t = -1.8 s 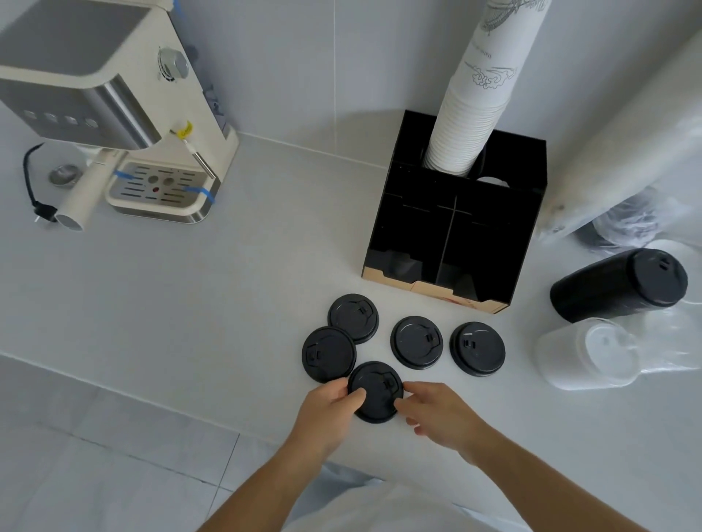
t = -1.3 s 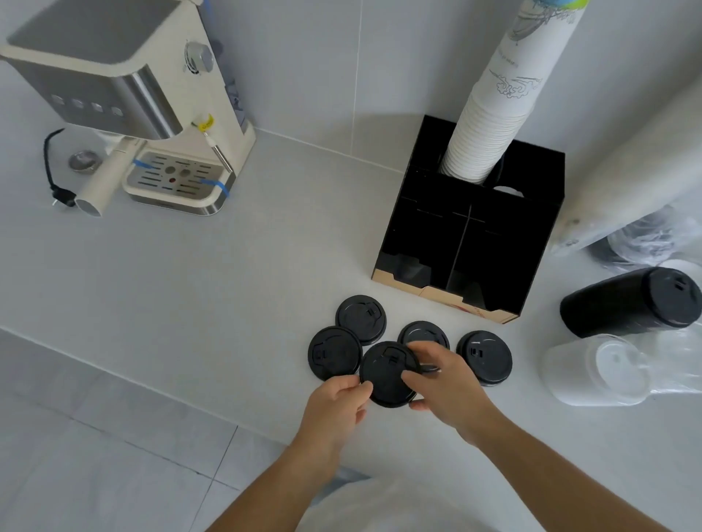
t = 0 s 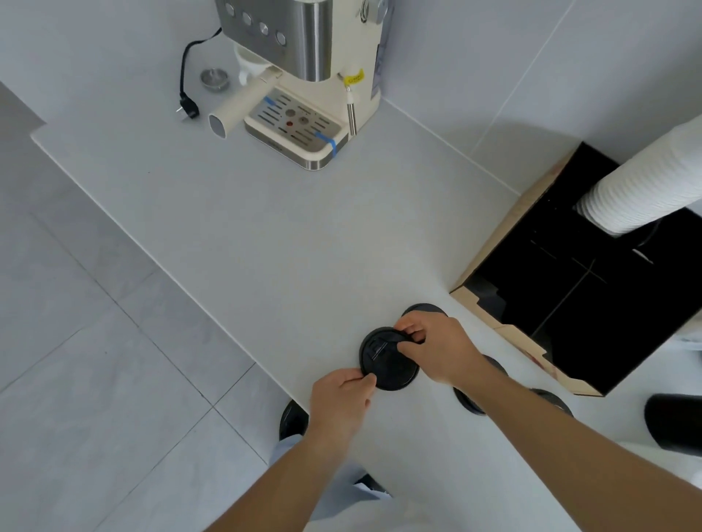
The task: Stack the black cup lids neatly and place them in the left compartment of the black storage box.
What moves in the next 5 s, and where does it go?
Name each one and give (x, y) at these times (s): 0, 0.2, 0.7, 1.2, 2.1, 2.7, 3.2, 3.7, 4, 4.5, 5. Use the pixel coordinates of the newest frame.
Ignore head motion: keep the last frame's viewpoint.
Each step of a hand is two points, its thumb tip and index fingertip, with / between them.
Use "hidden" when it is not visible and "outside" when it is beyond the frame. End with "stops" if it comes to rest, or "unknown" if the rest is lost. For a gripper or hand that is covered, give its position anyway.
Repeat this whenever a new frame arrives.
black cup lid: (389, 359) (387, 364) (400, 370) (417, 343) (429, 329) (430, 345) (475, 379) (482, 385) (481, 383) (475, 382) (515, 418)
left hand: (372, 377)/(378, 384) (366, 377)/(373, 384) (386, 359)/(384, 347) (423, 318)/(426, 307) (432, 309)/(435, 308) (435, 326)/(443, 313) (482, 360)/(490, 346) (496, 368)/(501, 355) (490, 367)/(495, 354) (481, 363)/(477, 344) (505, 411)/(496, 395)
right hand: (402, 343)/(395, 330) (402, 351)/(398, 332) (422, 371)/(426, 355) (433, 361)/(437, 362) (434, 351)/(426, 355) (447, 369)/(437, 369) (495, 401)/(497, 400) (498, 407)/(500, 406) (496, 405)/(494, 405) (496, 404)/(496, 407) (556, 428)/(557, 413)

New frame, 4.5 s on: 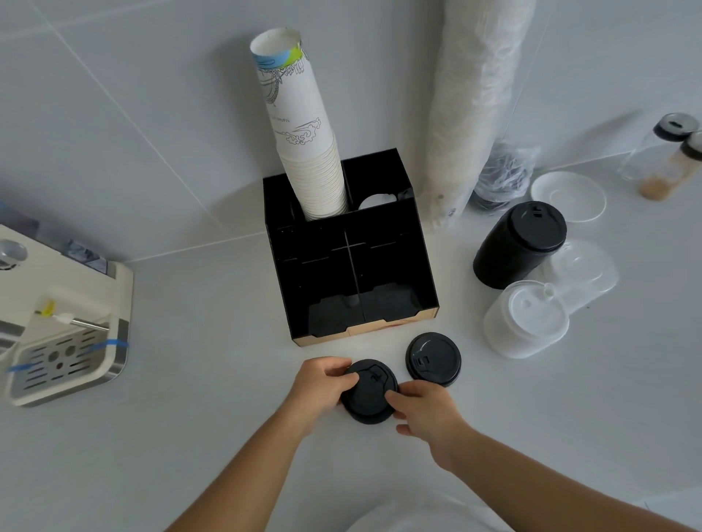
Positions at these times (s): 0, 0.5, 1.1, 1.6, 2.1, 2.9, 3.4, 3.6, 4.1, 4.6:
black cup lid: (370, 390) (404, 390) (442, 365) (439, 359) (429, 368) (411, 390) (405, 404) (389, 403) (337, 358) (319, 325)
left hand: (356, 376)/(349, 361) (388, 400)/(380, 390) (448, 386)/(430, 388) (440, 381)/(439, 393) (423, 381)/(430, 392) (402, 393)/(399, 414) (395, 408)/(397, 427) (381, 416)/(384, 414) (323, 386)/(306, 371) (300, 346)/(288, 335)
right hand: (387, 395)/(390, 396) (421, 374)/(419, 357) (448, 345)/(424, 330) (441, 337)/(416, 327) (436, 347)/(418, 336) (427, 374)/(425, 379) (421, 399)/(421, 395) (407, 396)/(407, 380) (359, 352)/(359, 336) (341, 320)/(341, 309)

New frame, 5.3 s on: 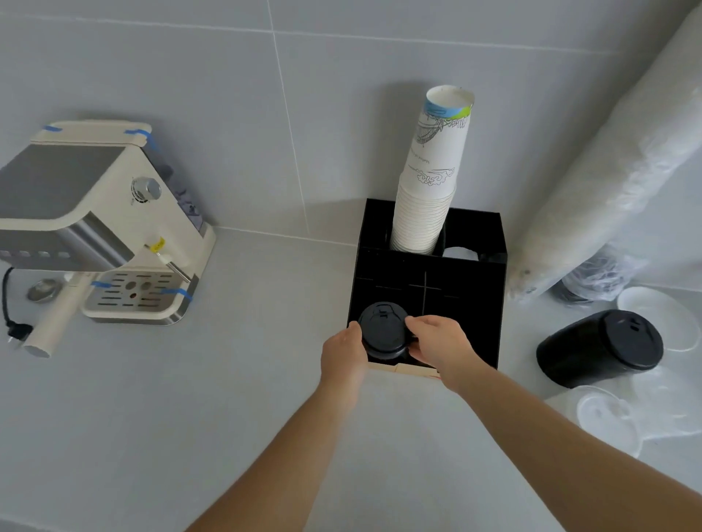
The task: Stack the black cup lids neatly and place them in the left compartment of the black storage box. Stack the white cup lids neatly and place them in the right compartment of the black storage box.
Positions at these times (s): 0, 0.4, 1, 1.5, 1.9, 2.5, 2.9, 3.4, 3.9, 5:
left hand: (359, 328)/(364, 341) (359, 294)/(368, 320) (363, 289)/(378, 312) (355, 287)/(363, 313) (346, 309)/(368, 319) (384, 344)/(403, 348) (479, 364)/(492, 370) (548, 410)/(540, 413) (594, 420)/(577, 414) (585, 417)/(562, 399)
right hand: (407, 320)/(403, 330) (408, 305)/(396, 330) (402, 299)/(390, 322) (416, 302)/(407, 332) (448, 310)/(422, 326) (595, 371)/(554, 374) outside/(670, 430) (697, 471)/(667, 469) (641, 441)/(613, 432) (645, 442)/(606, 427)

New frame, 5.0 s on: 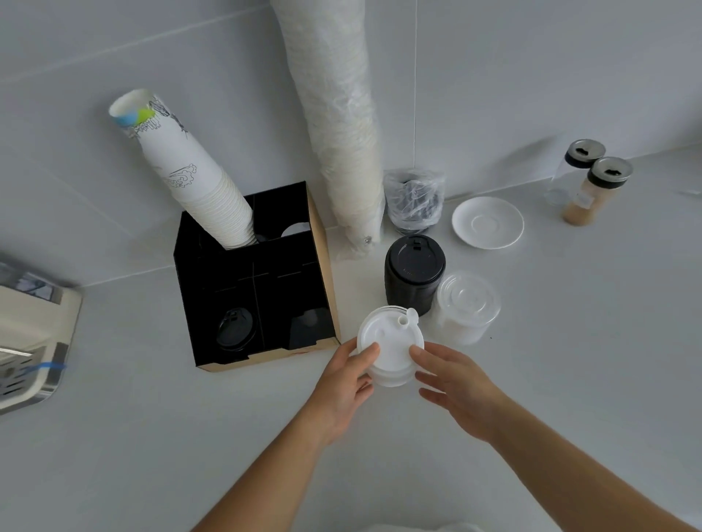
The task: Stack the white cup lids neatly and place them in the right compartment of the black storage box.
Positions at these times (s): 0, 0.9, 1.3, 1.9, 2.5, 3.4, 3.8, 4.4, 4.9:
stack of white cup lids: (389, 343) (312, 286) (276, 221) (258, 184) (273, 194) (287, 213) stops
left hand: (379, 346)/(375, 334) (290, 295)/(298, 278) (248, 222)/(258, 210) (239, 184)/(246, 186) (251, 179)/(264, 197) (272, 219)/(278, 218) (266, 211)/(268, 220) (217, 222)/(233, 218) (244, 284)/(269, 274)
right hand: (411, 351)/(399, 347) (325, 285)/(332, 266) (283, 218)/(296, 202) (249, 168)/(284, 163) (274, 181)/(278, 166) (289, 217)/(295, 199) (281, 213)/(291, 201) (309, 178)/(305, 185) (443, 210)/(415, 219)

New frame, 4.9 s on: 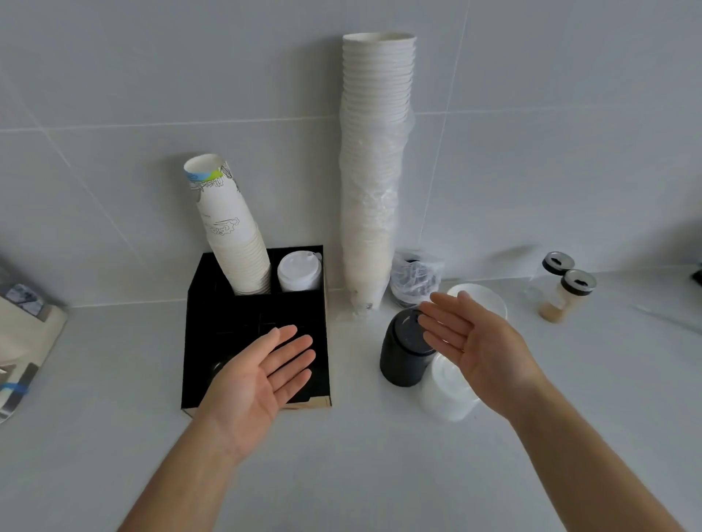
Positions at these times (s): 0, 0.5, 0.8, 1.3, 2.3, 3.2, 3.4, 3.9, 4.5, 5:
stack of translucent cup lids: (449, 387) (449, 387) (449, 387) (459, 382) (454, 408) (434, 420) (419, 419) (359, 401) (285, 358) (284, 353)
left hand: (276, 333)/(296, 327) (360, 365)/(372, 369) (408, 386)/(404, 393) (443, 377)/(443, 387) (436, 400)/(432, 408) (415, 407)/(413, 418) (397, 410)/(401, 417) (333, 393)/(338, 394) (258, 351)/(272, 359) (265, 348)/(276, 361)
right hand: (455, 297)/(430, 300) (518, 333)/(495, 332) (506, 352)/(496, 349) (472, 370)/(463, 366) (473, 397)/(462, 394) (451, 405)/(445, 407) (435, 402)/(429, 406) (377, 378)/(370, 383) (290, 341)/(294, 340) (280, 333)/(285, 336)

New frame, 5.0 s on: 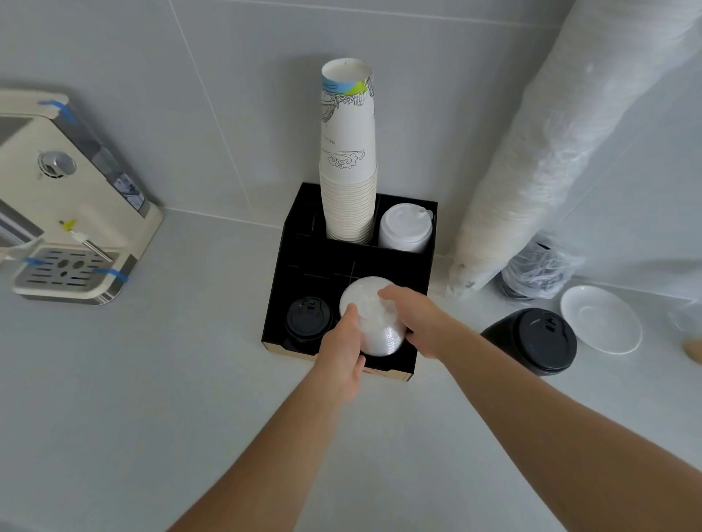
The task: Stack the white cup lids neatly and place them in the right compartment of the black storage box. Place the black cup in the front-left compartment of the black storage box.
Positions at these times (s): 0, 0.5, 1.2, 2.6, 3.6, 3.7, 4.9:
stack of translucent cup lids: (373, 315) (378, 321) (383, 319) (387, 320) stops
black cup with lid: (532, 341) (532, 341) (532, 341) (532, 341) (530, 345) (527, 343) (518, 350)
left hand: (358, 306)/(361, 319) (365, 322)/(370, 325) (379, 318)/(373, 319) (376, 308)/(365, 318) (544, 329)/(509, 324) (541, 327)/(515, 326) (513, 317)/(498, 340)
right hand: (377, 294)/(378, 297) (394, 311)/(400, 316) (414, 314)/(422, 332) (460, 293)/(451, 298) (557, 338)/(549, 325) (553, 330)/(546, 323) (544, 328)/(519, 327)

